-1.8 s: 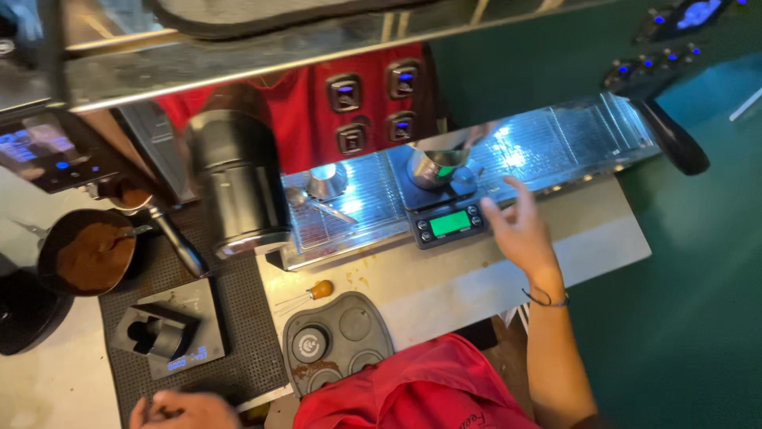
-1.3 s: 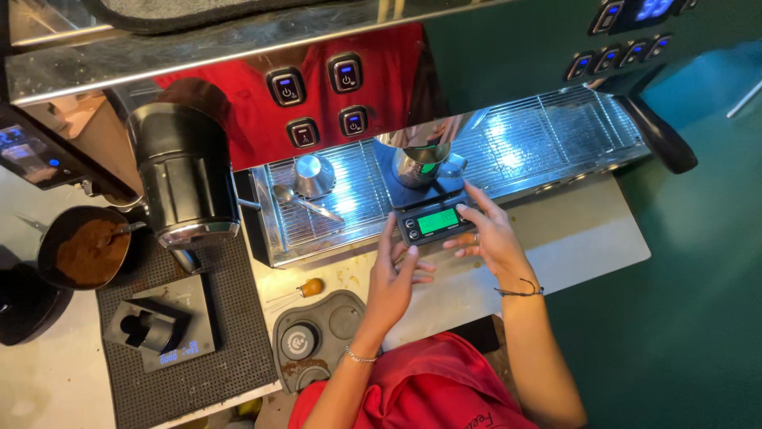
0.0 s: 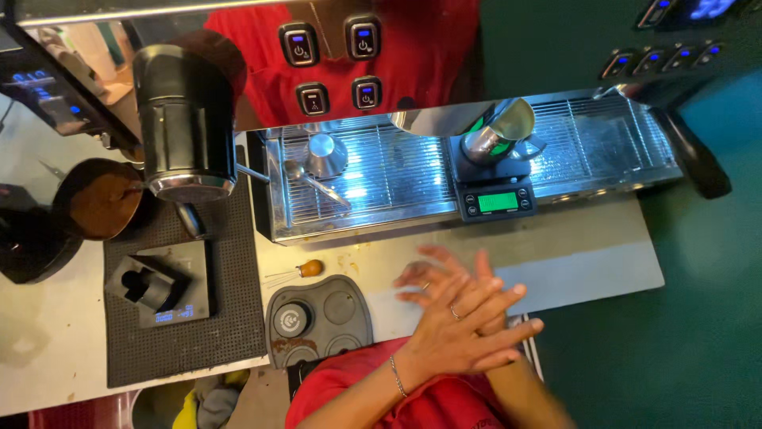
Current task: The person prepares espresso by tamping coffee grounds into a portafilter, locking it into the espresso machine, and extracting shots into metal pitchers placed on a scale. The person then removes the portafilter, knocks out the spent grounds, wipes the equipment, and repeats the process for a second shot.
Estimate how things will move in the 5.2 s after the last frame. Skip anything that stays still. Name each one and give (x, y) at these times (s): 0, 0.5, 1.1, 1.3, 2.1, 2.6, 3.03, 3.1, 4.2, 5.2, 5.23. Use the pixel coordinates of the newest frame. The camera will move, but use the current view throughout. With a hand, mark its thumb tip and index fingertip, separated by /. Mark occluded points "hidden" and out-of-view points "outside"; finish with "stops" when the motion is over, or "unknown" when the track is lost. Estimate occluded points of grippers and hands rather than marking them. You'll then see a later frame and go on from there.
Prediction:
portafilter with black handle: (186, 214) (186, 214) (186, 214) (114, 184) (121, 247) (127, 304) (161, 299) stops
metal dosing ring: (133, 147) (133, 147) (133, 147) (130, 147) (108, 220) (101, 289) (126, 284) stops
metal spoon: (131, 188) (131, 188) (131, 188) (131, 188) (131, 188) (131, 188) (131, 188) (131, 188) (131, 188) (73, 200) (71, 202)
left hand: (513, 356)/(530, 314) (282, 331)/(284, 270) (201, 343)/(211, 346) (214, 339)/(220, 343) (220, 340)/(222, 342) (216, 342)/(215, 351) (216, 343)/(218, 347) (217, 342)/(219, 346) (215, 344)/(217, 351) (205, 343)/(206, 358) (205, 343)/(206, 358)
right hand: (491, 254)/(432, 244) (321, 327)/(296, 302) (182, 227)/(206, 200) (162, 201)/(194, 193) (176, 251)/(184, 271) (164, 307)/(180, 323) (185, 278)/(199, 286) (192, 274)/(205, 283) (134, 193)/(146, 191) (81, 205)/(75, 198) (79, 206)/(74, 199)

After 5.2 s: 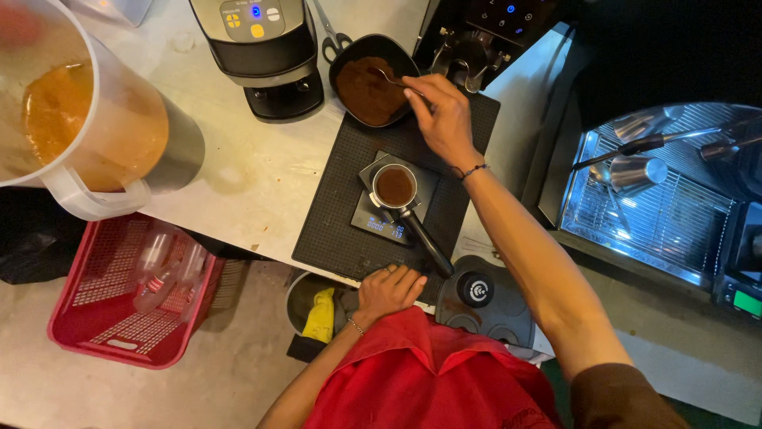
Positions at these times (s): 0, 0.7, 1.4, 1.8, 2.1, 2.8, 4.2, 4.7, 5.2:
portafilter with black handle: (410, 216) (410, 216) (410, 216) (410, 216) (410, 216) (427, 222) (463, 353) (445, 352) (447, 350)
metal dosing ring: (394, 186) (394, 186) (394, 186) (394, 186) (394, 186) (415, 194) (469, 331) stops
metal spoon: (395, 80) (459, 153) (458, 141) (413, 96) (405, 111) stops
left hand: (424, 276)/(408, 287) (424, 280)/(410, 286) (424, 279)/(410, 286) (424, 277)/(409, 286) (424, 279)/(410, 287) (428, 278)/(414, 286) (435, 339)/(425, 348) (461, 379)/(451, 385) (455, 377)/(442, 391)
right hand: (409, 91)/(405, 80) (497, 138)/(486, 136) (503, 121)/(490, 123) (440, 99)/(434, 95) (435, 148)/(443, 143) (418, 237)/(430, 251) (460, 356)/(449, 372) (486, 352)/(486, 371) (508, 269)/(512, 251)

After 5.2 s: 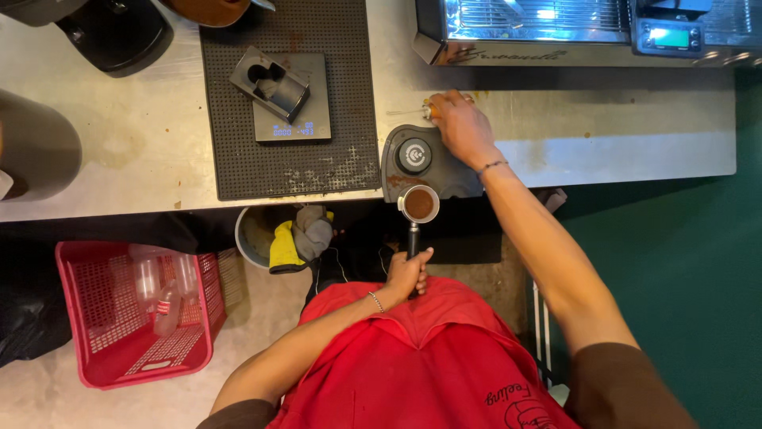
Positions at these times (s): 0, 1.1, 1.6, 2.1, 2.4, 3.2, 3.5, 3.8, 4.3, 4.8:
needle stirring tool with wooden handle: (431, 111) (438, 208) (427, 209) (425, 216) (429, 195) (426, 198) (423, 202) (427, 193) (424, 214) (429, 198)
right hand: (434, 124)/(429, 104) (434, 222)/(443, 208) (424, 221)/(428, 217) (422, 229)/(433, 220) (429, 210)/(435, 203) (426, 211)/(429, 203) (426, 218)/(437, 215) (425, 207)/(434, 204) (427, 226)/(441, 226) (420, 214)/(434, 212)

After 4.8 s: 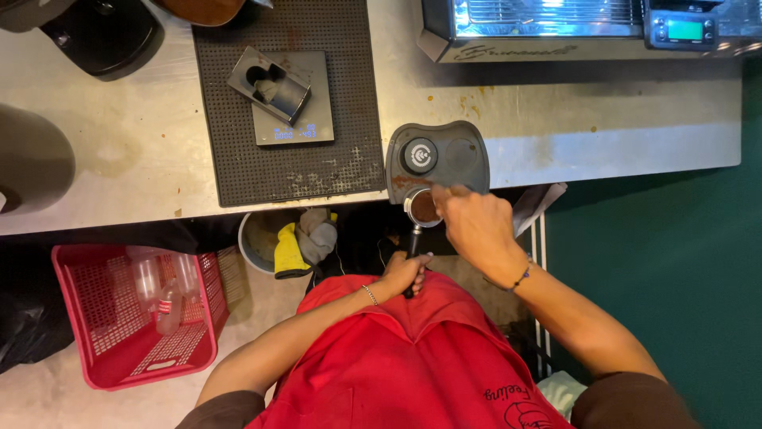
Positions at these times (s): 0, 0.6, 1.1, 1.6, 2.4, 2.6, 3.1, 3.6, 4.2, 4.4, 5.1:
needle stirring tool with wooden handle: (441, 199) (465, 190) (476, 202) (546, 205) (519, 151) (506, 153) (527, 147) stops
left hand: (431, 258)/(425, 271) (431, 258)/(425, 271) (431, 257)/(425, 270) (432, 257)/(426, 270) (435, 253)/(427, 268) (434, 252)/(426, 267) (433, 254)/(431, 264) (446, 277)/(433, 254) (443, 298)/(435, 253) (446, 281)/(444, 264) (435, 250)/(432, 266)
right hand: (431, 216)/(446, 214) (440, 204)/(441, 198) (447, 220)/(444, 203) (477, 230)/(475, 208) (479, 157)/(486, 139) (478, 166)/(483, 147) (413, 243)/(415, 248) (416, 231)/(414, 251) (419, 230)/(419, 254) (415, 232)/(419, 251) (416, 223)/(436, 184)

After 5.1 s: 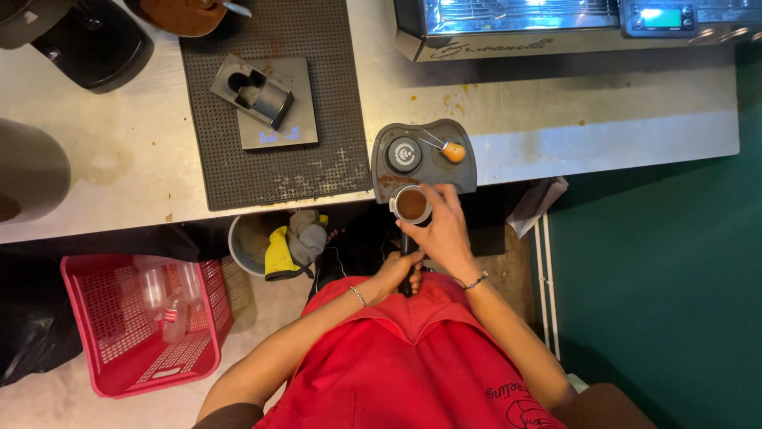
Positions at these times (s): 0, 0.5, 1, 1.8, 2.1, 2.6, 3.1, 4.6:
metal dosing ring: (412, 204) (446, 178) (442, 173) (436, 165) stops
round black coffee distributor with white logo: (404, 154) (404, 154) (403, 153) (406, 203) (409, 206) (407, 206) (397, 161) (398, 161)
left hand: (425, 252)/(422, 268) (427, 249)/(421, 268) (425, 249)/(420, 268) (423, 251)/(417, 268) (422, 251)/(415, 270) (423, 252)/(417, 269) (424, 250)/(418, 268) (425, 276)/(421, 265)
right hand: (401, 224)/(420, 185) (426, 200)/(454, 165) (392, 175)/(398, 138) (418, 222)/(407, 213) (402, 218)/(404, 195) (392, 216)/(404, 190) (392, 185)/(385, 148) (389, 253)/(387, 256)

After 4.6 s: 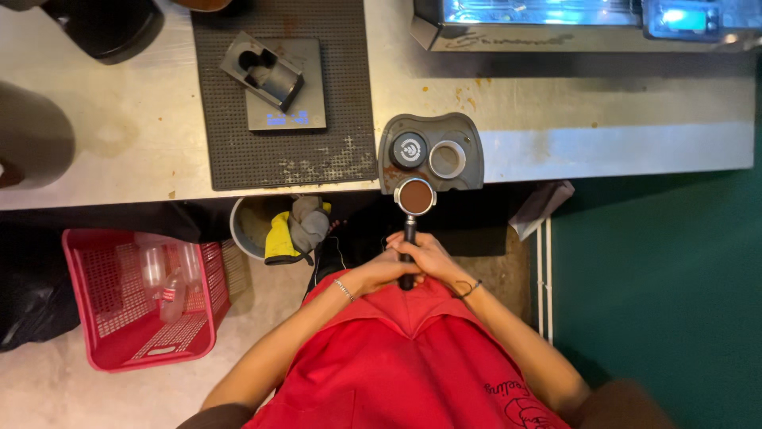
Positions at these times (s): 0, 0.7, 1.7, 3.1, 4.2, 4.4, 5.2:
portafilter with black handle: (411, 223) (439, 228) (240, 127) (113, 40) (404, 131) (485, 117) outside
left hand: (426, 268)/(423, 257) (389, 226)/(398, 226) (281, 155)/(274, 165) (276, 137)/(275, 161) (427, 102)/(395, 28) (517, 108)/(502, 95) (603, 128)/(560, 151)
right hand: (392, 243)/(389, 246) (431, 260)/(415, 253) (245, 165)/(265, 176) (108, 56)/(129, 54) (403, 160)/(425, 161) (472, 145)/(499, 147) outside

